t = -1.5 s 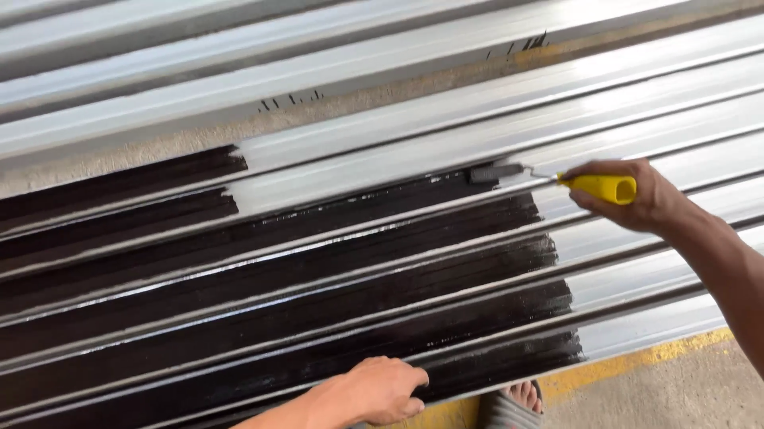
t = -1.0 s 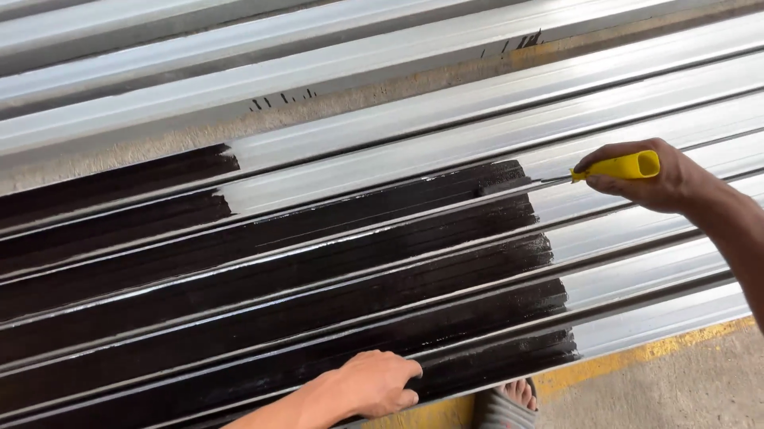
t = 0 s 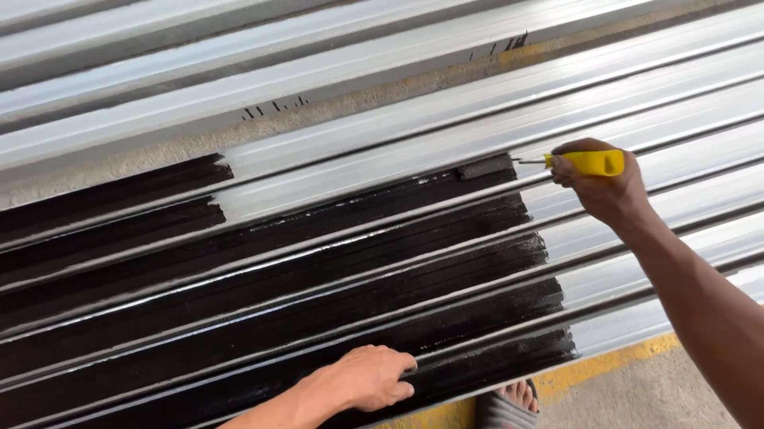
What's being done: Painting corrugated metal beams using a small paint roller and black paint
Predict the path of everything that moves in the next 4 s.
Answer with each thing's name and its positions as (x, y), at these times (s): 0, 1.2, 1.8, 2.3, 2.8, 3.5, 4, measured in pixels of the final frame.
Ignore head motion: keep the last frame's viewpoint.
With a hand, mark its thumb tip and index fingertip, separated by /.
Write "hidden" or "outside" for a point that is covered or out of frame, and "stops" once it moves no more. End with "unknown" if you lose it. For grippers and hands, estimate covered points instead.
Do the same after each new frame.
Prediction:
small paint roller with yellow handle: (547, 161) (476, 190) (414, 208) (404, 212) (367, 238) (318, 245) (283, 273)
left hand: (409, 386)/(401, 385) (399, 385)/(393, 373) (364, 387)/(359, 384) (395, 411)/(411, 379) (407, 418)/(421, 389) (401, 410)/(419, 369) (384, 421)/(403, 377)
right hand: (555, 160)/(559, 153) (477, 199)/(480, 192) (415, 218)/(420, 212) (414, 238)/(406, 211) (376, 266)/(370, 243) (329, 272)/(319, 247) (298, 297)/(286, 278)

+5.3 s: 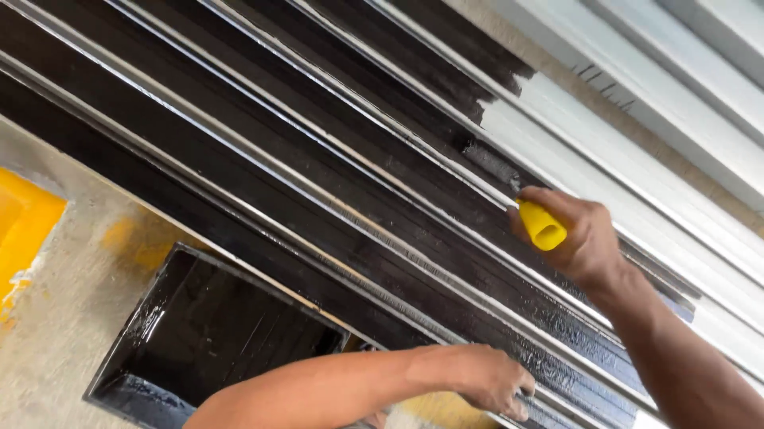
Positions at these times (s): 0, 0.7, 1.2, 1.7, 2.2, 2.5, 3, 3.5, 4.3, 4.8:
small paint roller with yellow handle: (521, 203) (502, 168) (541, 165) (543, 188) (576, 202) (557, 179) (519, 175) (600, 188) (610, 213) (629, 238)
left hand: (528, 417)/(531, 388) (523, 414)/(525, 390) (512, 413)/(510, 395) (517, 411)/(512, 392) (514, 408)/(508, 387) (520, 414)/(516, 389) (522, 417)/(517, 399) (532, 427)/(522, 405) (527, 417)/(518, 399) (528, 418)/(518, 399)
right hand: (523, 223)/(526, 192) (489, 174)/(501, 164) (550, 186)/(537, 166) (559, 209)/(541, 185) (591, 223)/(574, 191) (548, 206)/(546, 182) (518, 190)/(514, 174) (602, 204)/(589, 186) (636, 212)/(605, 206) (635, 255)/(618, 237)

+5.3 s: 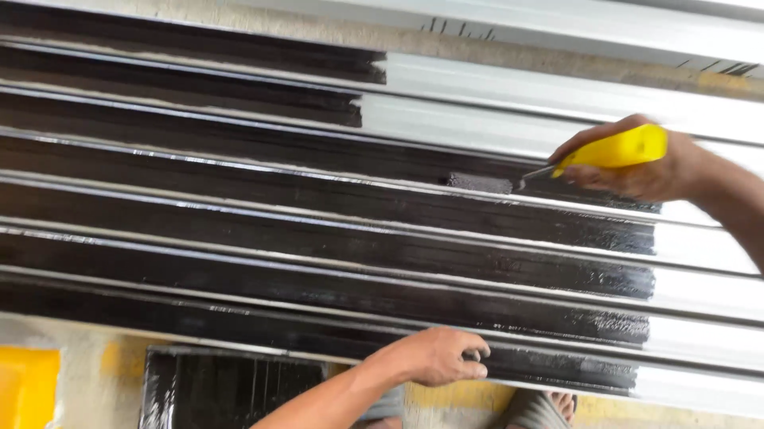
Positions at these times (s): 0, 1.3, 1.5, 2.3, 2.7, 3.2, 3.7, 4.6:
small paint roller with yellow handle: (557, 168) (647, 200) (693, 199) (736, 207) (756, 211) (760, 217) (739, 237) (747, 230)
left hand: (485, 373)/(488, 356) (500, 338)/(493, 324) (520, 347)/(506, 323) (558, 401)/(518, 346) (535, 385)/(516, 333) (549, 378)/(522, 327) (559, 376)/(532, 327) (552, 386)/(534, 331)
right hand: (579, 189)/(552, 169) (670, 214)/(646, 192) (707, 223)/(675, 195) (747, 229)/(719, 203) outside/(738, 204) outside/(743, 215) (725, 269)/(733, 241) (761, 249)/(744, 229)

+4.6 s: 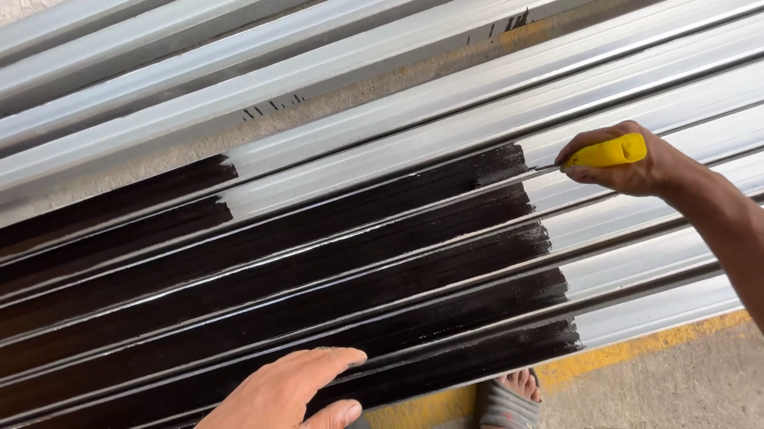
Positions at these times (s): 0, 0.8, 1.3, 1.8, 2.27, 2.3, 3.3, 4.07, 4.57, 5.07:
small paint roller with yellow handle: (561, 167) (354, 364) outside outside outside outside outside outside outside (7, 409)
left hand: (358, 410)/(364, 355) outside outside outside outside outside outside outside unknown

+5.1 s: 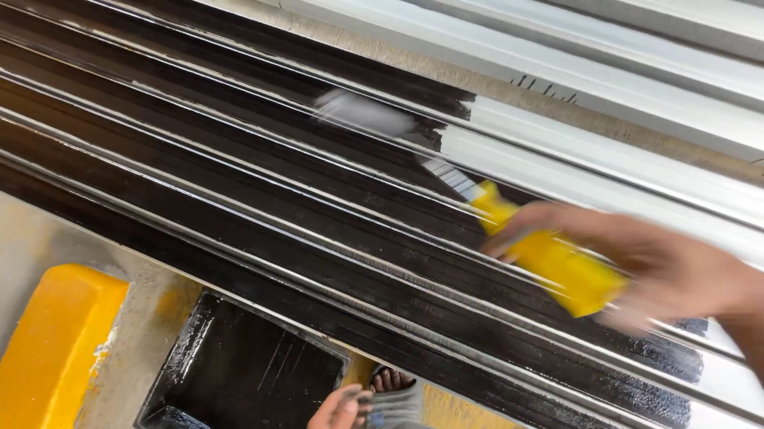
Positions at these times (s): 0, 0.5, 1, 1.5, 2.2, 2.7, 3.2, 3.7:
small paint roller with yellow handle: (475, 197) (580, 159) (477, 145) (474, 147) (490, 155) (533, 160) (583, 174) (603, 187)
left hand: (357, 404)/(362, 389) (429, 405)/(434, 396) (424, 408)/(426, 414) (426, 405)/(431, 408) (424, 407)/(428, 408) (423, 406)/(426, 408) (369, 331)/(352, 343) (344, 150)/(352, 120)
right hand: (617, 310)/(496, 252) (585, 161)/(590, 143) (472, 148)/(481, 137) (471, 144)/(481, 142) (485, 162)/(493, 156) (531, 165)/(538, 157) (591, 173)/(594, 173) (608, 200)/(611, 189)

